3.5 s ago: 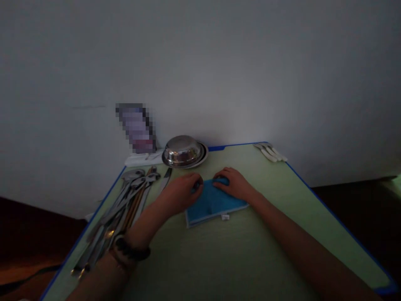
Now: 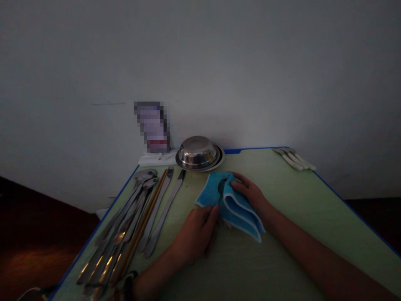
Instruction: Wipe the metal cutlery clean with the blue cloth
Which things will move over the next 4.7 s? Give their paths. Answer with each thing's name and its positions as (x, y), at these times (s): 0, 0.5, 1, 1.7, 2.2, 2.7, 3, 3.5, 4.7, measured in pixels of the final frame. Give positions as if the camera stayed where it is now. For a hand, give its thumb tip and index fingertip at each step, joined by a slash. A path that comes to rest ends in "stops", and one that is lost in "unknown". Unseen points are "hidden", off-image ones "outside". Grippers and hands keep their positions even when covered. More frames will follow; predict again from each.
blue cloth: (231, 203) hidden hidden (237, 185) (236, 190) (235, 186) (236, 189) stops
metal spoon: (214, 212) (216, 210) (216, 213) (222, 208) (221, 205) (219, 210) (221, 208) stops
left hand: (220, 207)/(219, 228) (221, 208)/(219, 229) (220, 208)/(219, 229) (225, 214)/(221, 233) (221, 211)/(213, 233) (222, 215)/(213, 236) (221, 213)/(213, 234) (222, 214)/(214, 235) (223, 216)/(215, 237)

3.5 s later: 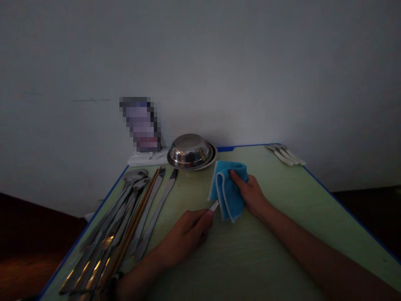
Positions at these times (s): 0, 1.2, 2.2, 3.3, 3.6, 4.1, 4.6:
blue cloth: (229, 189) (229, 188) (230, 188) (234, 180) (234, 176) (235, 176) (235, 181)
metal spoon: (214, 206) (215, 207) (214, 207) (217, 188) (218, 184) (219, 185) (221, 186)
left hand: (215, 213)/(207, 235) (217, 214)/(209, 237) (216, 213)/(209, 236) (193, 195)/(202, 196) (197, 198)/(202, 206) (203, 201)/(204, 192) (205, 206)/(206, 199)
right hand: (232, 174)/(229, 182) (232, 172)/(228, 176) (234, 171)/(228, 179) (237, 166)/(233, 168) (240, 164)/(236, 165) (239, 165)/(235, 166) (237, 173)/(234, 170)

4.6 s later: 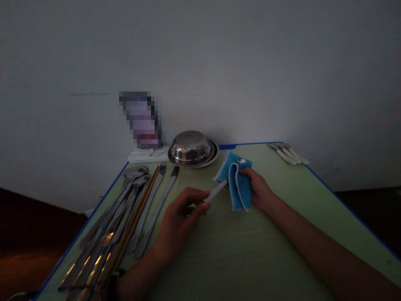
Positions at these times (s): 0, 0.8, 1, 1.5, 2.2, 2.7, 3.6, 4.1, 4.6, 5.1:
blue cloth: (236, 179) (235, 180) (233, 181) (230, 183) (235, 173) (230, 188) (229, 181) (229, 184) (235, 188) (231, 187)
metal spoon: (222, 184) (215, 178) (216, 181) (215, 188) (218, 190) (211, 188) (211, 202) (213, 197) stops
left hand: (206, 204)/(207, 197) (193, 191)/(198, 183) (193, 191)/(198, 186) (205, 196)/(208, 192) (202, 196)/(207, 195) (198, 192)/(201, 188) (214, 207)/(207, 224) (209, 202)/(206, 222) (212, 206)/(206, 223) (212, 206)/(207, 223)
right hand: (238, 171)/(235, 168) (236, 172)/(234, 169) (234, 172)/(234, 166) (232, 171)/(231, 167) (242, 163)/(238, 160) (231, 175)/(233, 167) (236, 167)/(229, 169) (231, 179)/(228, 172) (240, 188)/(237, 179) (232, 174)/(230, 173)

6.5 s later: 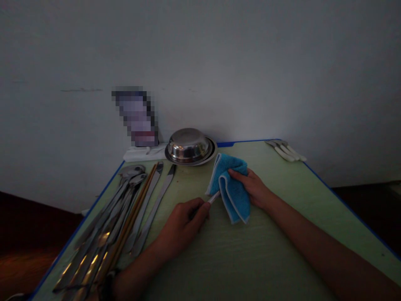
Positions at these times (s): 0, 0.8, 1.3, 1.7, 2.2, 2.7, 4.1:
blue cloth: (230, 186) (229, 185) (229, 184) (229, 187) (228, 187) (217, 150) (242, 165)
metal spoon: (214, 197) (210, 192) (211, 197) (211, 198) (210, 198) (207, 180) (198, 156)
left hand: (211, 205)/(206, 222) (203, 198)/(202, 212) (210, 208)/(204, 223) (208, 208)/(201, 227) (207, 207)/(199, 226) (210, 193)/(200, 216) (181, 159)/(177, 172)
right hand: (230, 171)/(227, 171) (227, 177)/(226, 167) (232, 167)/(228, 172) (231, 169)/(226, 175) (229, 170)/(226, 175) (217, 140)/(209, 128) (232, 157)/(221, 153)

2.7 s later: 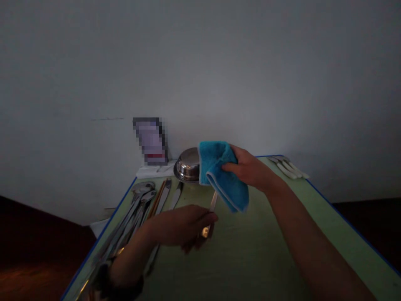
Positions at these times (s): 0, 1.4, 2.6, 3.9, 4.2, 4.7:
blue cloth: (222, 174) (245, 189) (230, 142) (241, 190) (245, 189) (239, 183)
metal spoon: (214, 201) (206, 181) (214, 170) (209, 179) (209, 176) (205, 172)
left hand: (217, 215)/(208, 237) (192, 185)/(187, 195) (218, 172)/(216, 185) (200, 184)/(201, 188) (192, 183)/(193, 183) (190, 180)/(191, 182)
right hand: (222, 165)/(215, 154) (235, 182)/(226, 177) (240, 127)/(230, 128) (225, 185)/(224, 185) (232, 181)/(226, 176) (227, 169)/(225, 171)

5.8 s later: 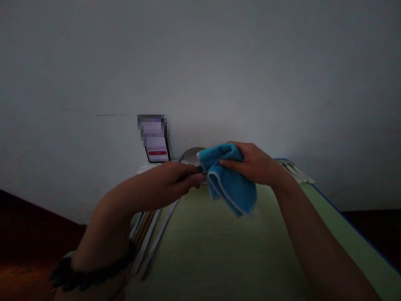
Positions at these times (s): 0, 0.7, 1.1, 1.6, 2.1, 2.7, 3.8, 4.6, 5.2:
blue cloth: (228, 177) (232, 171) (230, 171) (230, 175) (233, 178) (234, 186) stops
metal spoon: (202, 168) (206, 162) (204, 162) (201, 162) (201, 166) (202, 171) (202, 174) (202, 177) (203, 178)
left hand: (203, 179)/(200, 188) (200, 171)/(196, 180) (199, 171)/(195, 179) (202, 172)/(201, 179) (201, 174)/(199, 180) (202, 176)/(198, 184) (201, 178)/(196, 188) (201, 181)/(198, 190) (201, 182)/(197, 190)
right hand: (221, 162)/(219, 160) (223, 152)/(228, 160) (226, 158)/(223, 158) (218, 158)/(221, 161) (221, 163)/(219, 164) (222, 172)/(214, 171) (220, 172)/(216, 172) (222, 177)/(213, 176) (224, 177)/(215, 178)

